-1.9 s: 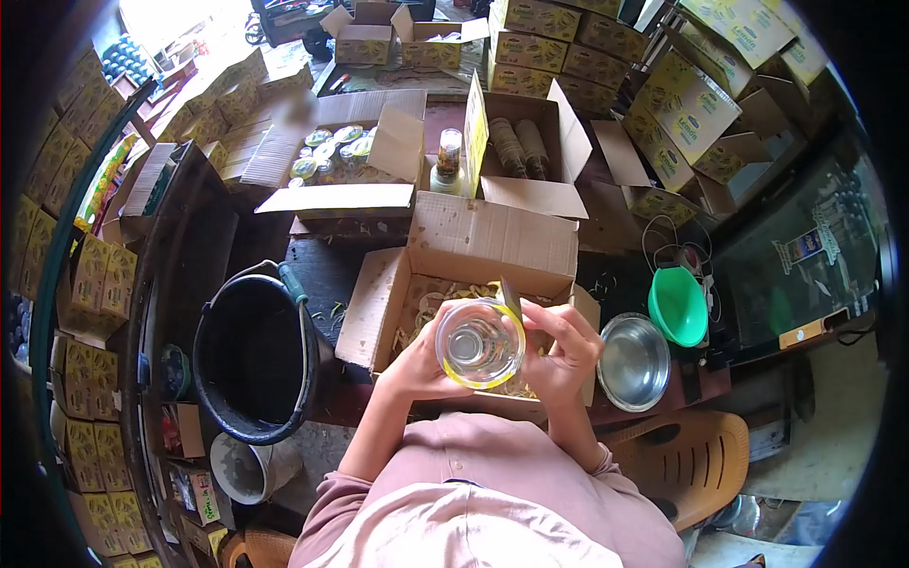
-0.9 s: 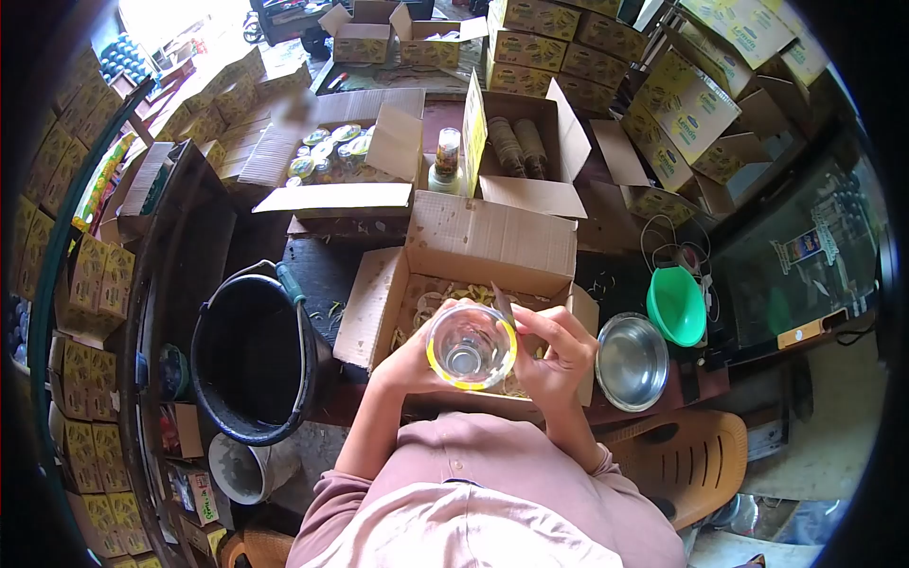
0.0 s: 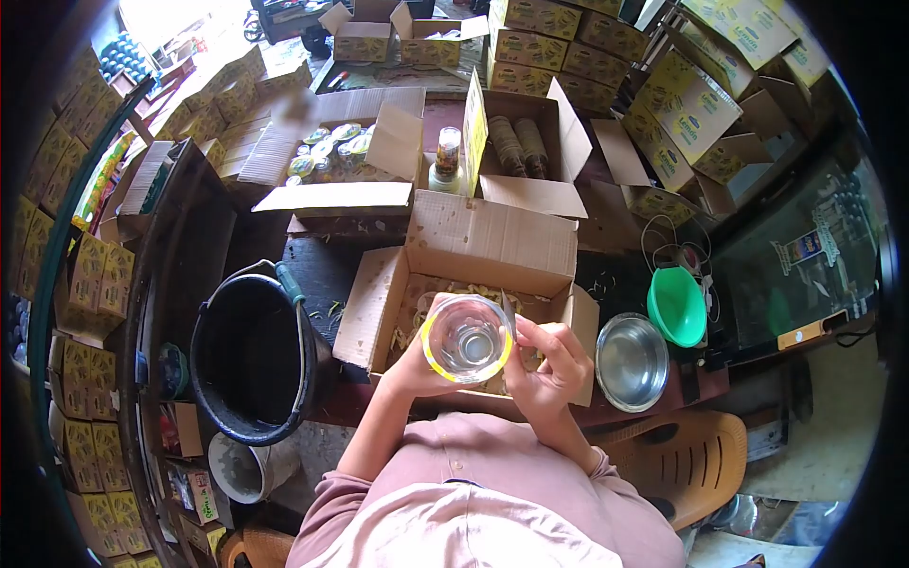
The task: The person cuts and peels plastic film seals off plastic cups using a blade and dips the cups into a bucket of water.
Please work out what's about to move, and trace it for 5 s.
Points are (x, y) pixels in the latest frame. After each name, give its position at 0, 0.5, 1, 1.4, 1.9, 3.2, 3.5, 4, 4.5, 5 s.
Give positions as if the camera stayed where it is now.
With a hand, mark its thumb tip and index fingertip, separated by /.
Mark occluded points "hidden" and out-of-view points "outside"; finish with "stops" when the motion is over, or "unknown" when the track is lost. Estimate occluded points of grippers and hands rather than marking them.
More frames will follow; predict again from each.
left hand: (486, 374)/(480, 308) (482, 389)/(486, 318) (472, 394)/(488, 328) (478, 389)/(480, 317) (477, 393)/(486, 324) (468, 366)/(475, 306) (482, 361)/(471, 296) (486, 368)/(477, 307) (486, 379)/(487, 315) (488, 361)/(470, 310)

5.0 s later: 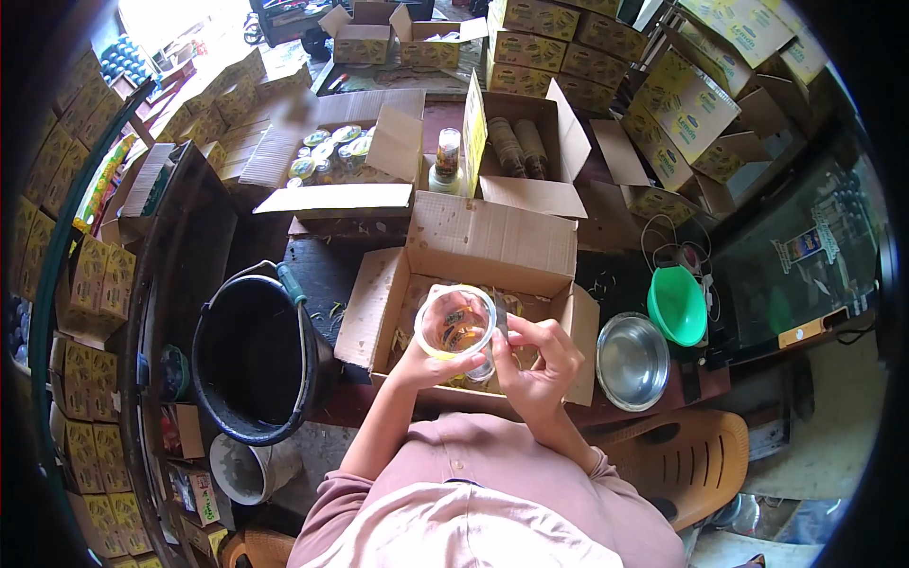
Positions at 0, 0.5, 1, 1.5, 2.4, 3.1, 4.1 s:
small metal blade: (500, 312) (506, 313) (509, 312) (520, 297) (505, 306) (511, 298) (510, 298)
left hand: (488, 358)/(470, 309) (489, 365)/(475, 308) (492, 369)/(480, 312) (481, 355)/(478, 305) (489, 358)/(480, 305) (491, 364)/(489, 308) (484, 357)/(475, 299)
right hand: (502, 335)/(510, 317) (506, 337)/(513, 320) (506, 338)/(517, 318) (517, 325)/(527, 306) (508, 329)/(514, 311) (513, 322)/(521, 305) (511, 324)/(519, 304)

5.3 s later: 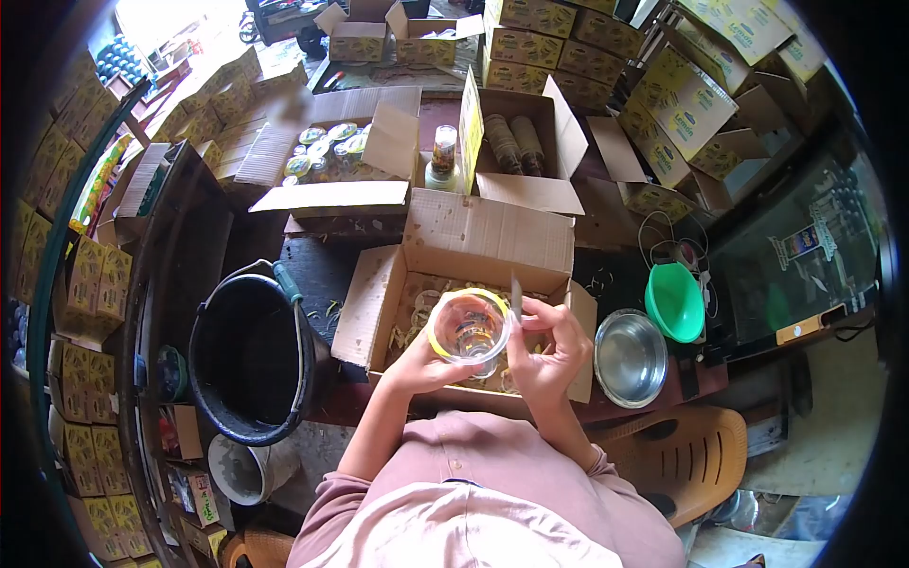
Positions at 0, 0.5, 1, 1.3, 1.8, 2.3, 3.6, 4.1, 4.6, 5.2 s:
clear empty plastic cup with yellow rim: (470, 329) (464, 325) (469, 330) (466, 324) (460, 312) (455, 313) (454, 330) (444, 328) (452, 335) (463, 342)
small metal blade: (516, 294) (507, 309) (507, 296) (523, 291) (537, 284) (511, 267) (501, 300) (511, 309) (502, 321) (502, 308)
left hand: (484, 367)/(480, 302) (490, 356)/(473, 298) (492, 366)/(479, 303) (489, 356)/(474, 295) (475, 332)/(459, 281) (475, 335)/(457, 280) (461, 369)/(461, 303) (459, 363)/(446, 296) (477, 375)/(451, 303) (479, 377)/(466, 309)
right hand: (516, 322)/(525, 303) (507, 333)/(516, 316) (509, 325)/(516, 304) (519, 316)/(531, 300) (534, 308)/(547, 297) (506, 306)/(508, 284) (509, 320)/(505, 312) (516, 327)/(530, 328) (503, 336)/(507, 315) (503, 332)/(507, 306)

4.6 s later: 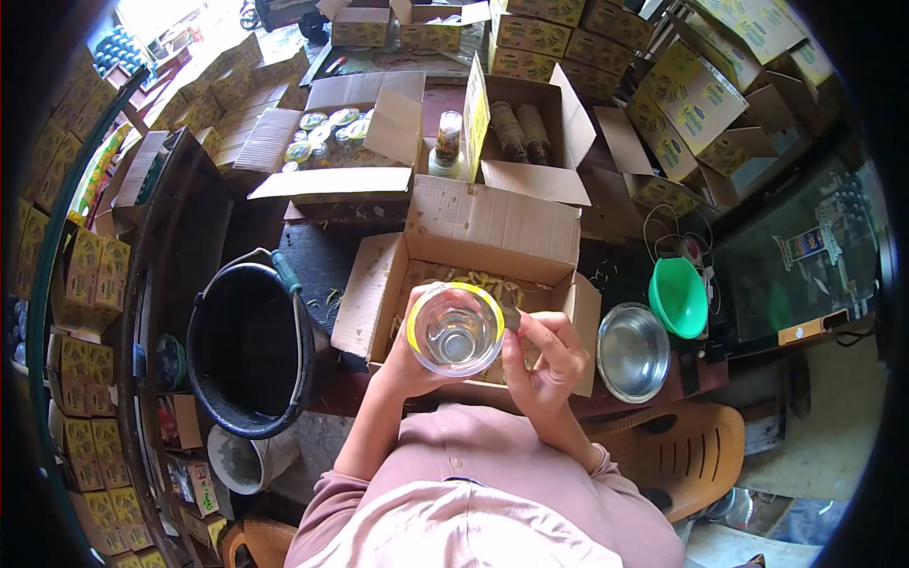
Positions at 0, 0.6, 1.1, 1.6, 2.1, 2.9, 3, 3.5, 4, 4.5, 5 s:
clear empty plastic cup with yellow rim: (456, 329) (468, 337) (461, 326) (466, 332) (461, 334) (458, 332) (457, 331) (440, 330) (435, 300) (423, 107) (446, 144)
small metal blade: (510, 317) (510, 304) (514, 309) (516, 302) (518, 298) (510, 326) (512, 324) (531, 296) (537, 322) (530, 299) (536, 292)
left hand: (481, 371)/(456, 296) (483, 373)/(471, 303) (483, 371)/(463, 293) (477, 373)/(471, 298) (471, 371)/(469, 303) (467, 366)/(466, 301) (467, 361)/(464, 300) (402, 310)/(450, 285) (447, 320)/(436, 290) (422, 118)/(427, 94) (440, 161)/(442, 154)
right hand: (510, 333)/(515, 312) (510, 329)/(515, 302) (515, 327)/(518, 303) (517, 323)/(525, 297) (515, 329)/(512, 314) (499, 348)/(504, 344) (504, 345)/(506, 340) (513, 317)/(530, 309) (531, 322)/(533, 318) (526, 304)/(531, 301) (537, 294)/(541, 292)

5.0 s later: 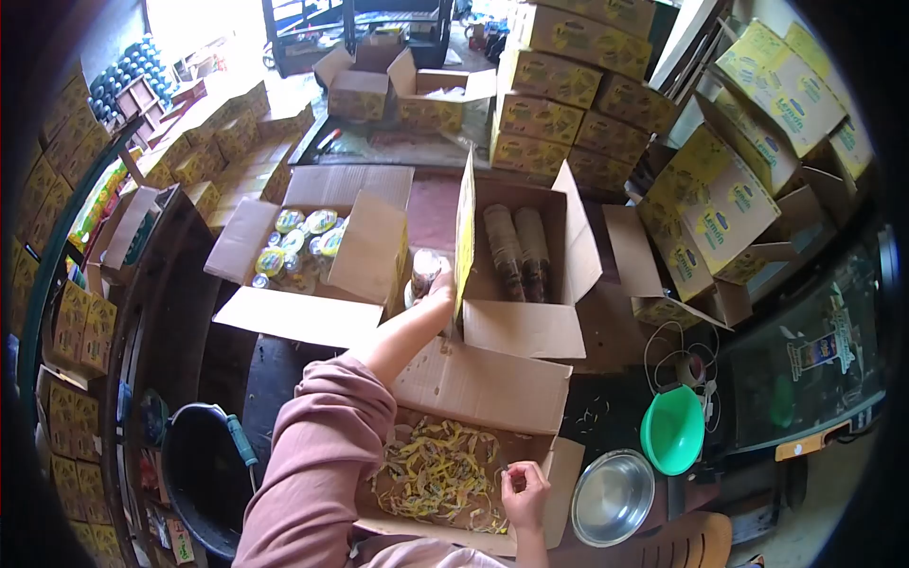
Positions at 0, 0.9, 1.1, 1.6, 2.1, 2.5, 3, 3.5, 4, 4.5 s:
small metal blade: (506, 471) (462, 447) (460, 444) (459, 443) (480, 458) (479, 484) (224, 526) (189, 517) (194, 512) (194, 525)
plastic cup with yellow lemon film seal: (330, 244) (330, 244) (330, 244) (338, 253) (259, 240) (153, 364) (196, 516) (189, 521) stops
left hand: (420, 291)/(423, 281) (278, 256)/(265, 235) (313, 272)/(296, 242) (344, 268)/(332, 238) (278, 229)/(243, 241) (185, 364)/(128, 321) (228, 519)/(163, 482) (220, 524)/(155, 486) (223, 524)/(157, 485) (222, 532)/(156, 484)
right hand: (506, 472)/(511, 472) (467, 460)/(473, 458) (465, 458)/(472, 457) (464, 454)/(471, 454) (478, 464)/(495, 449) (477, 494)/(487, 477) (246, 537)/(223, 521) (211, 529)/(188, 518) (222, 532)/(198, 515) (215, 531)/(195, 530)

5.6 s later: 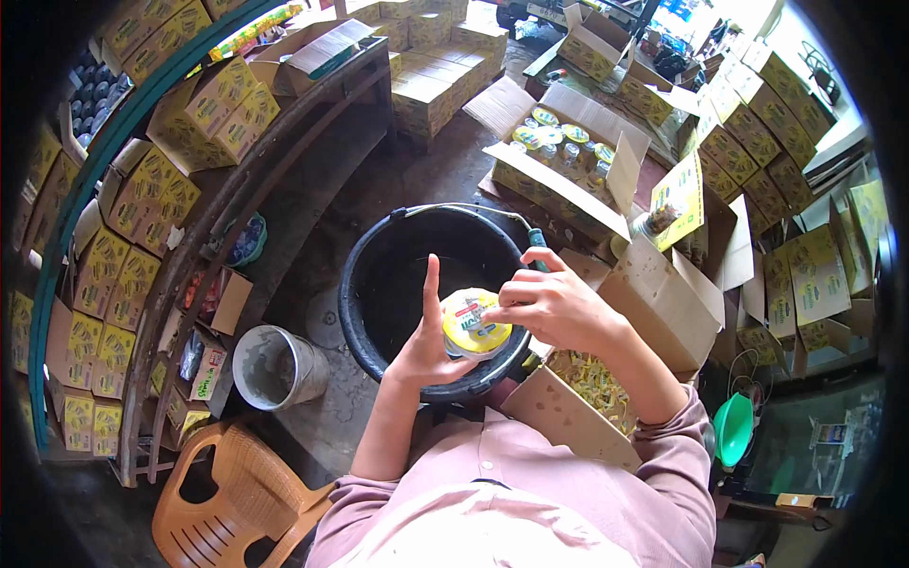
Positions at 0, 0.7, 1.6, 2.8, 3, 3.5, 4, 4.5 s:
small metal blade: (481, 321) (498, 301) (617, 379) (643, 369) (649, 365) (671, 376) (679, 377) (679, 375)
plastic cup with yellow lemon film seal: (473, 324) (472, 318) (425, 313) (429, 301) (417, 270) (413, 296) (416, 347) (433, 351)
left hand: (482, 351)/(430, 259) (478, 342)/(427, 255) (433, 326)/(481, 254) (446, 297)/(496, 247) (435, 279)/(476, 218) (427, 321)/(443, 275) (425, 374)/(412, 340) (442, 375)/(414, 356)
right hand: (522, 319)/(485, 322) (537, 294)/(511, 300) (619, 395)/(619, 381) (645, 381)/(646, 372) (649, 381)/(652, 371) (666, 393)/(673, 381) (673, 394)/(680, 382) (674, 394)/(680, 381)

